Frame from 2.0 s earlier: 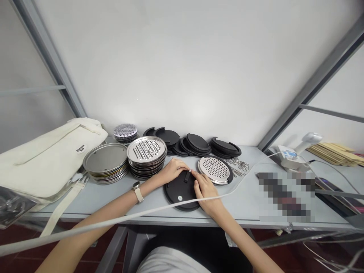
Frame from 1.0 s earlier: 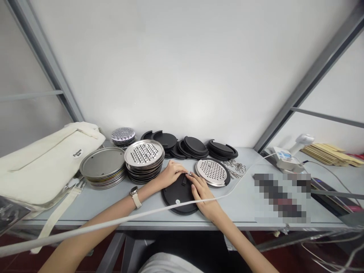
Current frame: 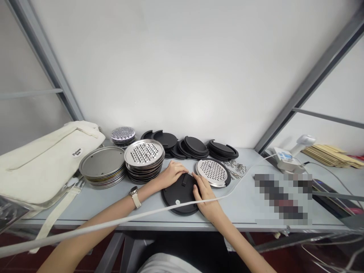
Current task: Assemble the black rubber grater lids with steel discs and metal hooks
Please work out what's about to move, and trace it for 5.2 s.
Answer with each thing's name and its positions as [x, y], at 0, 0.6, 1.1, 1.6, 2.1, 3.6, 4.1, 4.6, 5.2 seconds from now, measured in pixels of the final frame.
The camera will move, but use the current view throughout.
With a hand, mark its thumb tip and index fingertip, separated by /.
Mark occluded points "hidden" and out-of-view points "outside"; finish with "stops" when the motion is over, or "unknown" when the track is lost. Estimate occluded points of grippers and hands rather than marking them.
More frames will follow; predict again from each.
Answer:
small metal hook: [191, 174] [194, 178] [193, 183] [200, 179] [196, 182] [192, 182] stops
left hand: [185, 172]/[190, 174] [188, 175]/[195, 173] [192, 178]/[195, 170] [194, 197]/[194, 177] [188, 196]/[188, 175] [193, 189]/[191, 178] stops
right hand: [196, 186]/[192, 173] [198, 184]/[195, 179] [196, 186]/[196, 189] [202, 181]/[201, 182] [197, 183]/[195, 182] [195, 184]/[191, 183] [195, 184]/[198, 188] [196, 184]/[199, 193] [195, 184]/[199, 193]

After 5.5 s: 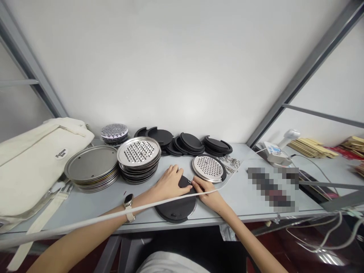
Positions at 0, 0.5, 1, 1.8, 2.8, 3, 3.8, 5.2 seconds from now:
right hand: [193, 182]/[196, 190] [194, 184]/[196, 190] [193, 185]/[199, 190] [191, 180]/[195, 190] [190, 181]/[196, 190] [191, 181]/[196, 187] [189, 178]/[195, 185] [193, 182]/[192, 184]

